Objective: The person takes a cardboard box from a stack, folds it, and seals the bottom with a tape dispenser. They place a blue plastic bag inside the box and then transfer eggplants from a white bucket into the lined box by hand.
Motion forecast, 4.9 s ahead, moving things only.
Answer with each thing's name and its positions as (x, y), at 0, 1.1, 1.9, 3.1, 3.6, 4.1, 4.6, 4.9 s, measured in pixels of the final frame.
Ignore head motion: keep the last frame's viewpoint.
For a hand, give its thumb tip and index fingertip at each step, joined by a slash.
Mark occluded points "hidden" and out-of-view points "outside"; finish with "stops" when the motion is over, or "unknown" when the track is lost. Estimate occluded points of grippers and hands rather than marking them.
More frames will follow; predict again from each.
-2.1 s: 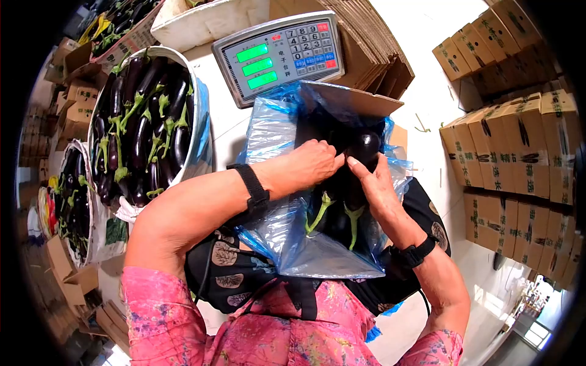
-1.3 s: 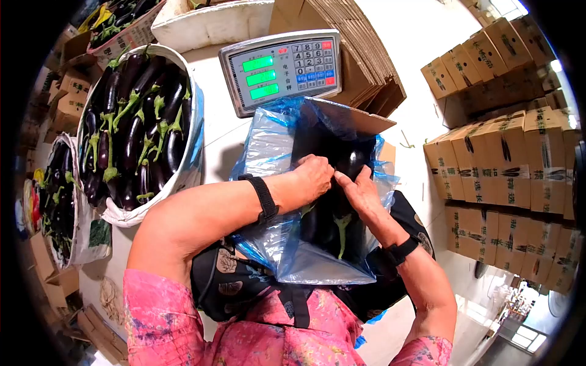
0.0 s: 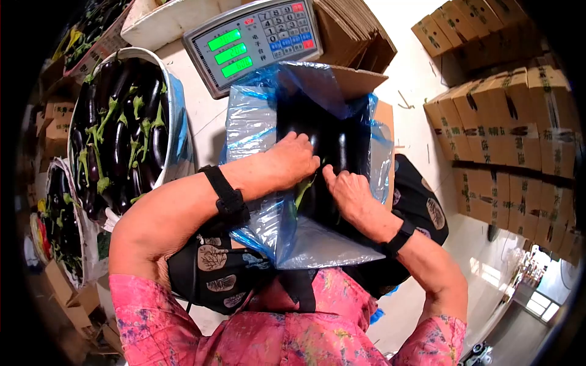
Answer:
glossy dark eggplant: (342, 167) (335, 145) (335, 145) (335, 145) (335, 145) (335, 145) (335, 145) hidden
long dark eggplant with green stem: hidden (117, 135) (124, 105) (295, 168) (130, 134) (133, 128) stops
slender dark eggplant: hidden (119, 81) (119, 81) (119, 81) (119, 81) (119, 81) (121, 82) (135, 101)
left hand: (298, 172)/(307, 163) (299, 168)/(307, 148) (129, 115)/(132, 114) (168, 159)/(183, 151) (84, 193)/(89, 184) (113, 173)/(112, 167) (116, 116)/(110, 115) (111, 145)/(114, 146)
right hand: (337, 186)/(332, 168) (326, 207)/(314, 201) (301, 210)/(294, 188) (354, 207)/(320, 157) (317, 174)/(309, 166) (292, 170)/(292, 166) (289, 169)/(290, 167) (293, 173)/(293, 169)

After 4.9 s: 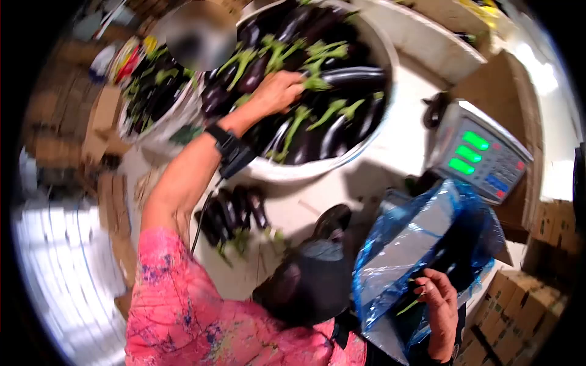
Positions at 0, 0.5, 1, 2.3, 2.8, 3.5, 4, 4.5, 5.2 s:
slender dark eggplant: (352, 77) hidden hidden (323, 25) stops
small dark eggplant: hidden (196, 227) (202, 225) (185, 231) (144, 236) (144, 236) (144, 236) (144, 236) (162, 246)
long purple eggplant with thin stem: hidden (214, 205) (214, 205) (214, 205) (214, 205) (213, 203) (206, 158) (195, 150) (195, 150)
left hand: (302, 89)/(301, 92) (201, 152)/(208, 148) (206, 226)/(202, 225) (200, 236)/(193, 237) (218, 221)/(212, 221) (212, 194)/(208, 192) (186, 160)/(192, 164) (194, 226)/(191, 226) (201, 248)/(202, 251)
right hand: (429, 282)/(425, 273) (421, 279)/(420, 272) (421, 285)/(424, 278) (421, 283)/(425, 275) (415, 287)/(421, 275) (415, 287)/(417, 277) (419, 286)/(428, 275) (418, 282)/(426, 273) (408, 292)/(415, 282)

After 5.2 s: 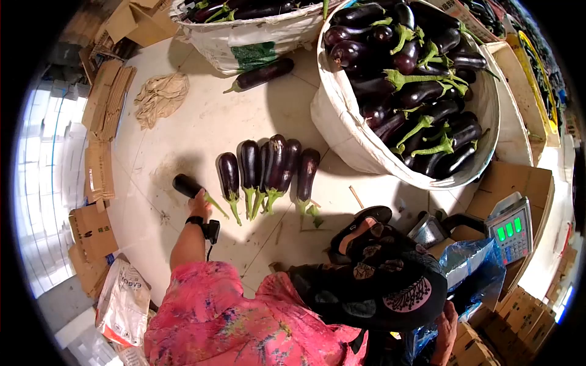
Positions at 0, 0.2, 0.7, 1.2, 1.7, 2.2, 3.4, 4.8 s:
long dark eggplant with green stem: (442, 110) (442, 110) (442, 110) (440, 111) (445, 94) (467, 272) (432, 310) (431, 320)
small dark eggplant: (189, 187) (202, 174) (348, 209) hidden hidden hidden hidden hidden
left hand: (204, 189)/(200, 192) (216, 188)/(213, 187) (257, 173)/(249, 159) (438, 130)/(440, 112) (453, 111)/(445, 112) (485, 287)/(501, 282) (441, 317)/(445, 316) (414, 69)/(393, 49)
right hand: (440, 307)/(440, 300) (441, 307)/(440, 300) (439, 312)/(440, 305) (453, 318)/(450, 309) (458, 332)/(457, 324) (473, 336)/(466, 323) (431, 335)/(437, 328) (430, 320)/(432, 316)

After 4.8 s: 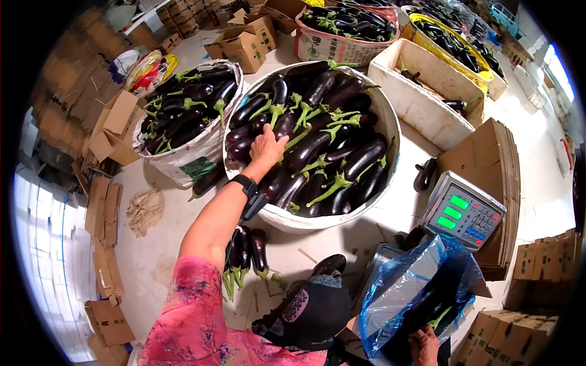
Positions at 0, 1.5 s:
plump purple eggplant with long stem: (284, 126) (394, 347)
left hand: (286, 138)/(268, 130) (410, 364)/(413, 316)

